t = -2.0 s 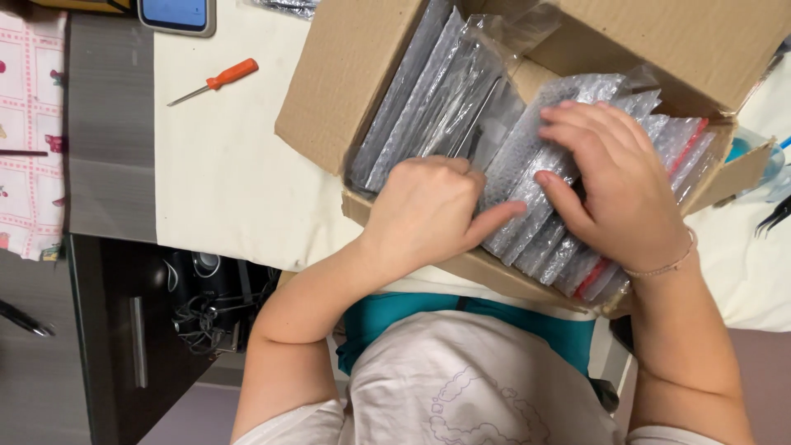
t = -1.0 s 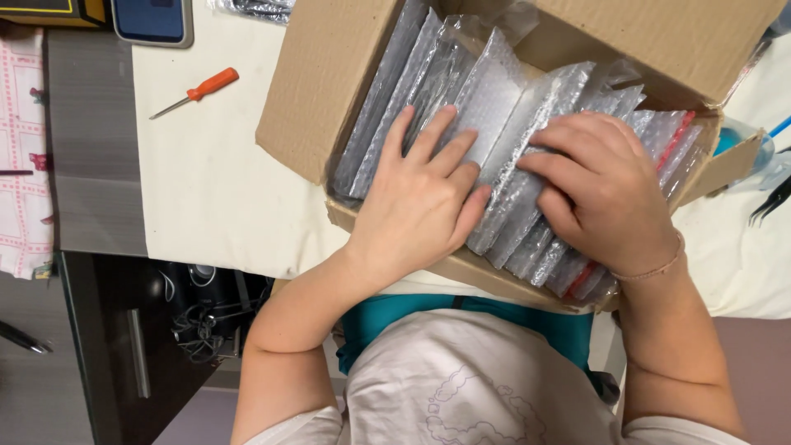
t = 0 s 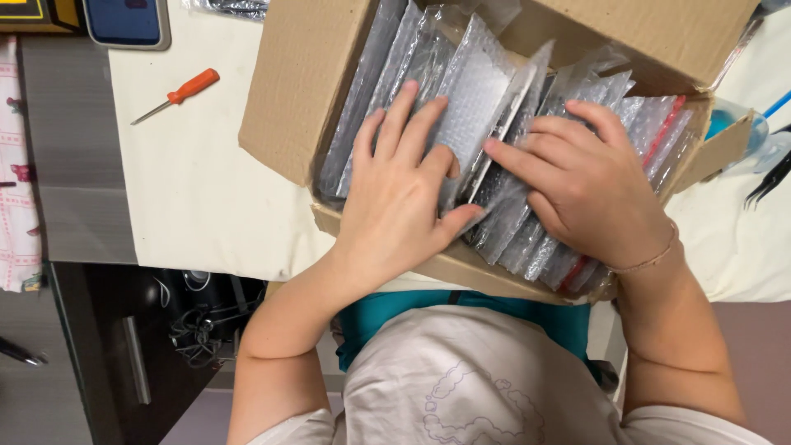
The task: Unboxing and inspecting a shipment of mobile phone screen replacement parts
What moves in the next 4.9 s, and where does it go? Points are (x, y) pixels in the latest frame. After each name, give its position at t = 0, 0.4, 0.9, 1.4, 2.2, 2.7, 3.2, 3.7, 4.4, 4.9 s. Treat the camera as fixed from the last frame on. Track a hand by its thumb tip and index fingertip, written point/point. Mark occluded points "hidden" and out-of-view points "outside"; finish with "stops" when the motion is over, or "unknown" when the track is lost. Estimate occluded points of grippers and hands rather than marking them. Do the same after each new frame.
bubble-wrapped phone screen: (509, 124) (481, 106) (450, 93) (463, 95) (461, 79) (461, 79) (461, 79) (461, 79) (461, 79) hidden
black phone screen in clear bag: (501, 179) (465, 164) (477, 126) (495, 129) (483, 109) (485, 99) (486, 100) (491, 89) hidden hidden
black phone screen in clear bag: hidden hidden hidden hidden (510, 154) (498, 167) (505, 152) (499, 151) (520, 140) (504, 105)
left hand: (477, 214)/(444, 179) (439, 182)/(431, 183) (444, 187)/(449, 197) (508, 196)/(466, 175) (477, 175)/(456, 174) (422, 160)/(432, 153) (472, 173)/(477, 147) (495, 195)/(466, 180) (511, 185)/(485, 167) (474, 138)/(488, 116)
right hand: (540, 180)/(490, 147) (539, 167)/(510, 161) (556, 168)/(518, 136) (529, 164)/(536, 170) (548, 170)/(524, 158) (552, 173)/(528, 153) (548, 172)/(520, 151) (559, 174)/(517, 138) (554, 174)/(559, 178) (560, 173)/(557, 179)

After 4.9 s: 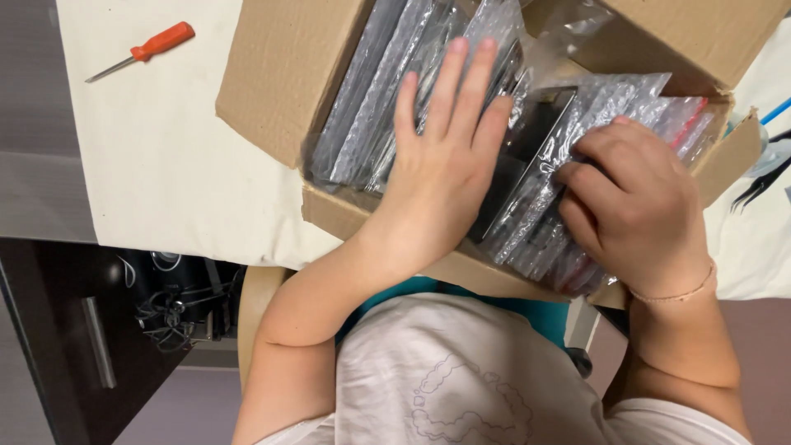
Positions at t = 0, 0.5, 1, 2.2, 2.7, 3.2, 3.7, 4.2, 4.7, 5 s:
bubble-wrapped phone screen: hidden hidden (538, 154) (530, 141) (529, 128) (563, 82) (389, 119) (385, 119) (470, 117) (518, 122)
phone screen with orange flex cable in clear bag: hidden hidden hidden hidden (556, 150) (532, 194) (535, 165) (537, 161) (538, 163) (546, 164)
left hand: (485, 128)/(502, 104) (554, 201)/(513, 178) (468, 135)/(503, 69) (503, 166)/(489, 169) (505, 172)/(482, 166) (480, 122)/(486, 130) (334, 81)/(381, 191) (372, 111)/(424, 195) (447, 149)/(458, 184) (488, 160)/(465, 127)
right hand: (574, 172)/(569, 177) (580, 175)/(564, 170) (588, 174)/(572, 176) (568, 190)/(547, 168) (573, 183)/(555, 171) (571, 184)/(564, 178) (570, 176)/(551, 171) stops

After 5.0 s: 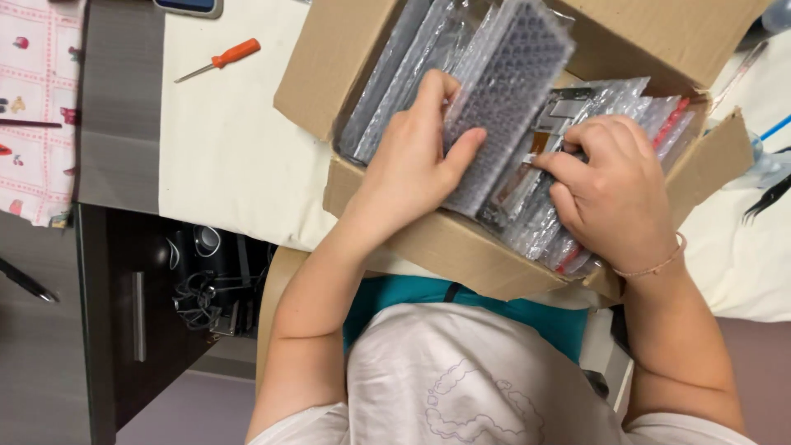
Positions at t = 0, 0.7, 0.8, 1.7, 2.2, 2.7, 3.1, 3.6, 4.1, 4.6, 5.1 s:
bubble-wrapped phone screen: (507, 105) (521, 87) (522, 88) (486, 128) (486, 128) (486, 128) (486, 128) hidden hidden hidden hidden
phone screen with orange flex cable in clear bag: (538, 151) (536, 132) (536, 132) (138, 132) (236, 145) stops
bubble-wrapped phone screen: hidden (554, 157) (554, 157) (554, 157) (554, 157) (557, 127) (551, 122) (548, 96) (496, 116) (433, 101) (528, 102)
left hand: (480, 134)/(461, 106) (520, 171)/(514, 160) (520, 168)/(513, 159) (117, 180)/(120, 150) (304, 211)/(317, 203) (553, 197)/(553, 179) (544, 173)/(536, 134) (499, 154)/(501, 114) (441, 143)/(480, 97) (409, 94)/(463, 159) (502, 143)/(484, 145)
right hand: (561, 165)/(538, 158) (574, 160)/(567, 172) (575, 160)/(567, 172) (564, 160)/(558, 170) (567, 158)/(558, 169) (566, 153)/(561, 159) (545, 162)/(552, 96) (557, 167)/(552, 153) (561, 167)/(555, 154) (559, 171)/(553, 158) (558, 173)/(569, 137)

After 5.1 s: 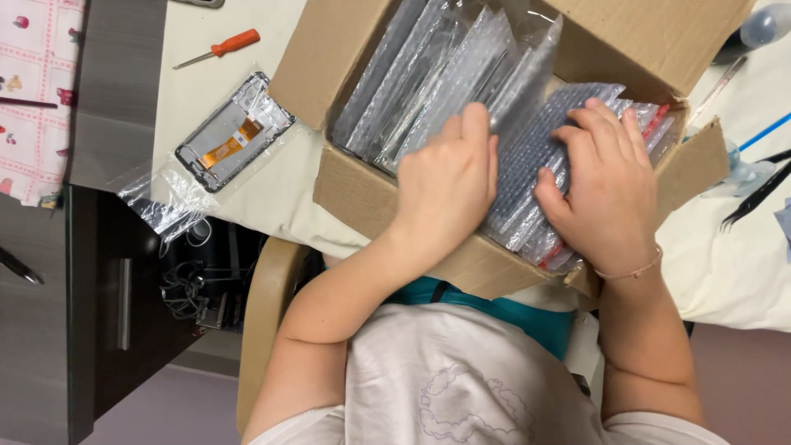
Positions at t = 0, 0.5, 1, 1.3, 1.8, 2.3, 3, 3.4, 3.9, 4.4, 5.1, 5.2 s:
bubble-wrapped screen with white 6S PLU label: (534, 148) (549, 133) (542, 110) (560, 67) (576, 68) (560, 81) (689, 23) (640, 24) (610, 56) (607, 41) (78, 90) (101, 109)
left hand: (494, 137)/(476, 138) (566, 183)/(507, 139) (521, 137)/(504, 128) (496, 91)/(492, 108) (492, 92)/(501, 97) (502, 99)/(493, 73) outside outside outside outside (46, 66)/(42, 49) (84, 103)/(76, 71)
right hand: (546, 170)/(558, 135) (572, 154)/(578, 140) (569, 151)/(553, 143) (569, 155)/(555, 148) (572, 156)/(561, 149) (561, 151)/(565, 136) (551, 152)/(559, 135) (581, 151)/(573, 152) (628, 161)/(582, 120) (610, 167)/(561, 144) (590, 159)/(558, 140) (585, 152)/(557, 140)

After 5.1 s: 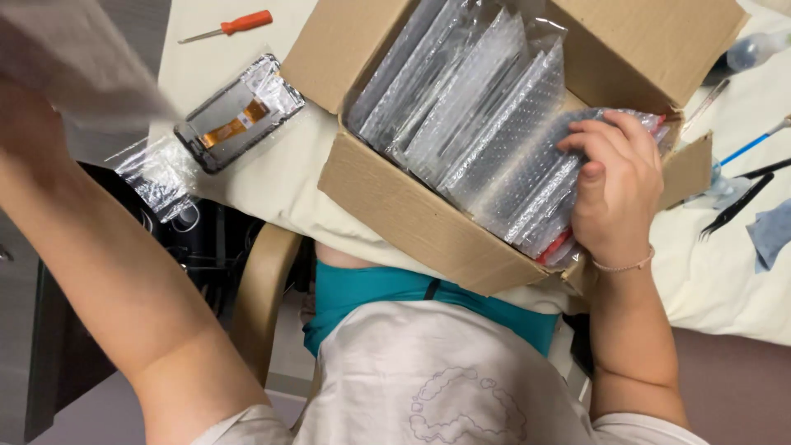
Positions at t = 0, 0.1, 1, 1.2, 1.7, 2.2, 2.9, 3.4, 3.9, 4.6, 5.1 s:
bubble-wrapped screen with white 6S PLU label: (80, 62) (106, 84) (231, 104) stops
bubble-wrapped phone screen: (534, 173) (534, 173) (569, 157) (559, 156) (578, 117) (577, 112) (556, 134) (556, 106) hidden hidden hidden
bubble-wrapped phone screen: hidden hidden hidden hidden (542, 213) (542, 213) (542, 213) (568, 168) (549, 142) (469, 89) (496, 101)
left hand: (47, 34)/(44, 16) (86, 76)/(80, 43) (580, 188)/(547, 147) (564, 190)/(545, 133) (528, 131)/(568, 100) (524, 134)/(576, 90) (554, 145)/(608, 67) (564, 182)/(591, 85) (522, 167)/(568, 85) (530, 30)/(536, 76) (555, 88)/(544, 117)
right hand: (598, 168)/(561, 150) (592, 161)/(560, 151) (577, 174)/(593, 159) (564, 166)/(593, 147) (579, 165)/(575, 162) (575, 163)/(580, 158) (609, 157)/(623, 136) (585, 165)/(612, 141) (579, 181)/(596, 148) (576, 180)/(573, 171) (572, 178)/(566, 173)

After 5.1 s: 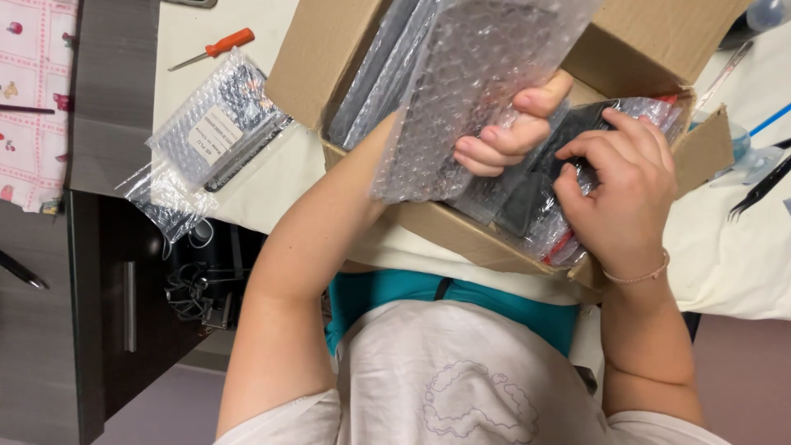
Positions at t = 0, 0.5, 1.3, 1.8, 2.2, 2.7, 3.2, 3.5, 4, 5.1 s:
bubble-wrapped phone screen: (476, 93) (413, 66) (212, 118) stops
black phone screen in clear bag: (541, 173) (541, 173) (541, 173) (541, 173) (576, 155) (553, 138) (558, 132) (580, 97) (571, 120) hidden
bubble-wrapped phone screen: hidden hidden hidden hidden (584, 182) (584, 182) (584, 182) (586, 173) (573, 155) (580, 157)
left hand: (531, 76)/(522, 108) (405, 26)/(426, 44) (198, 103)/(211, 79) (267, 38)/outside (577, 191)/(562, 158) (523, 155)/(537, 142) (535, 152)/(558, 88) (599, 187)/(587, 133) (550, 164)/(548, 154) (564, 158)/(550, 161)
right hand: (572, 165)/(565, 159) (577, 165)/(570, 158) (578, 168)/(570, 161) (581, 170)/(576, 161) (603, 165)/(621, 151) (605, 171)/(581, 175) (611, 164)/(588, 167) (632, 164)/(645, 101) (605, 170)/(599, 134) (600, 170)/(573, 160)

